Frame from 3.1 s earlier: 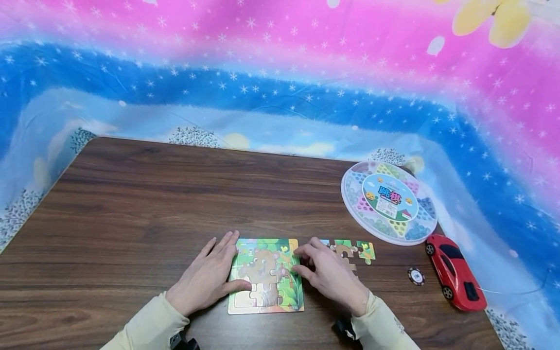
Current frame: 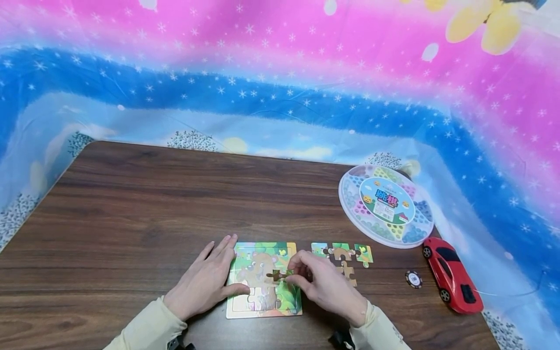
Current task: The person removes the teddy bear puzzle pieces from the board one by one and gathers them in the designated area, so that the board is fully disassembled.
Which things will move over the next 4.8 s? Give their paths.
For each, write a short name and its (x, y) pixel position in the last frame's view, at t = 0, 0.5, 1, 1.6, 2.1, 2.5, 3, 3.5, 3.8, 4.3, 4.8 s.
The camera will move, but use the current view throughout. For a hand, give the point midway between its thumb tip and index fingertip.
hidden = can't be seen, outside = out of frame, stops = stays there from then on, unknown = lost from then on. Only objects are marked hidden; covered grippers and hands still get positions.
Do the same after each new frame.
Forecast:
green puzzle piece with brown bear arm: (279, 275) (305, 264) (364, 256) (368, 281) stops
right hand: (283, 272) (307, 259) (361, 250) (362, 268) (365, 269) (365, 269) (366, 269) (365, 268) (365, 267) (352, 259) (326, 263)

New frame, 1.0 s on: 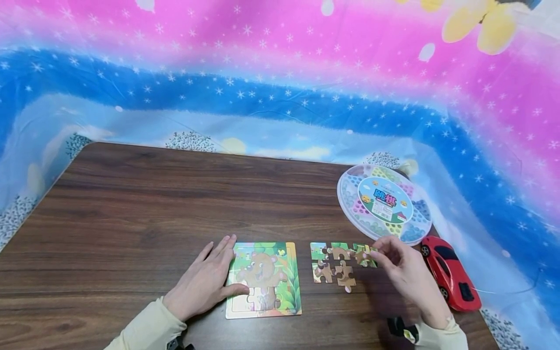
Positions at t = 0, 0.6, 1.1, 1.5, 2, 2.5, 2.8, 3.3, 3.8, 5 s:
green puzzle piece with brown bear arm: (363, 255) (367, 280) stops
right hand: (360, 249) (361, 268) (364, 268) (364, 268) (365, 268) (364, 268) (364, 266) (351, 259) (325, 262) (247, 285)

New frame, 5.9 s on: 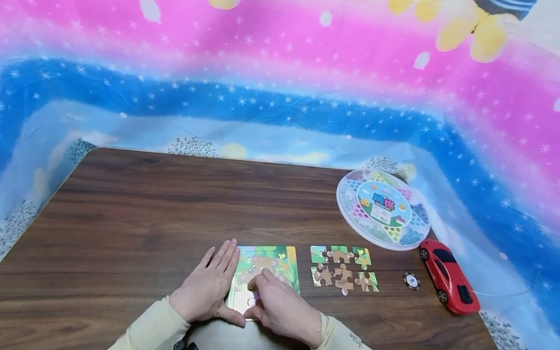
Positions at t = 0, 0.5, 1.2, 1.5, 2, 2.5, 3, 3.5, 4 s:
yellow-green corner puzzle piece with bear foot: (242, 302) (242, 302) (243, 301) (242, 300) (243, 299) (249, 295) (284, 285) (323, 289) (328, 311)
right hand: (243, 296) (243, 297) (243, 297) (244, 296) (242, 295) (252, 288) (281, 279) (321, 284) (324, 300)

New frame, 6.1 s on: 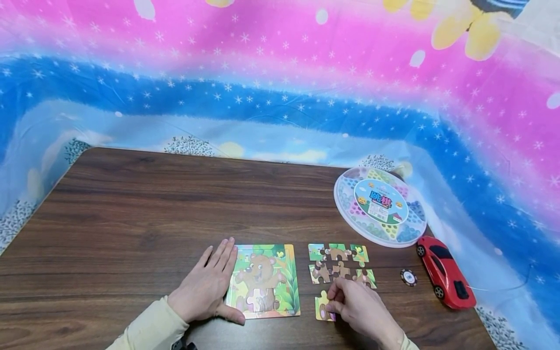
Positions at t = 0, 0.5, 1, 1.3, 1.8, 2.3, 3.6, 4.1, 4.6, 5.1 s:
right hand: (319, 297) (316, 289) (291, 282) (278, 280) (265, 280) (264, 289) (261, 294) stops

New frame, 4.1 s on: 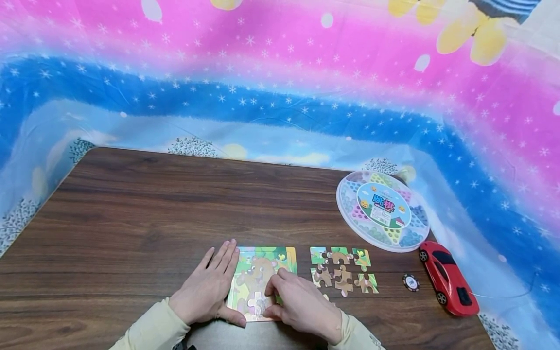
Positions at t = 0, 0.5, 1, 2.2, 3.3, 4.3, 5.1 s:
puzzle piece with pink bear belly and foot: (261, 303) (261, 303) (261, 303) (260, 303) (258, 303) (304, 289) (356, 318)
right hand: (262, 298) (261, 297) (260, 297) (261, 296) (260, 297) (306, 282) (351, 304)

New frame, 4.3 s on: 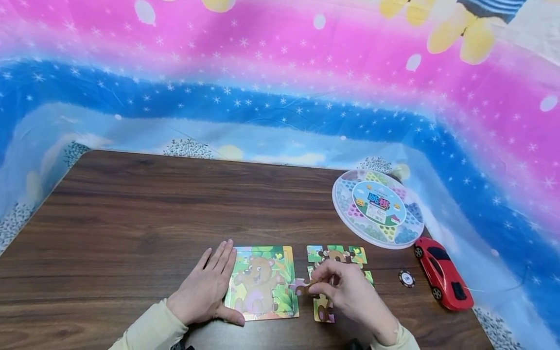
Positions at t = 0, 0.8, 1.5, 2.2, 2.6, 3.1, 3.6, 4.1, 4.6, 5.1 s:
puzzle piece with pink bear belly and foot: (301, 287) (353, 314) (347, 313) (346, 312) (346, 312) (342, 314) stops
right hand: (303, 280) (348, 302) (342, 299) (342, 297) (342, 297) (339, 290) (325, 285) (316, 282) (311, 281) (306, 282)

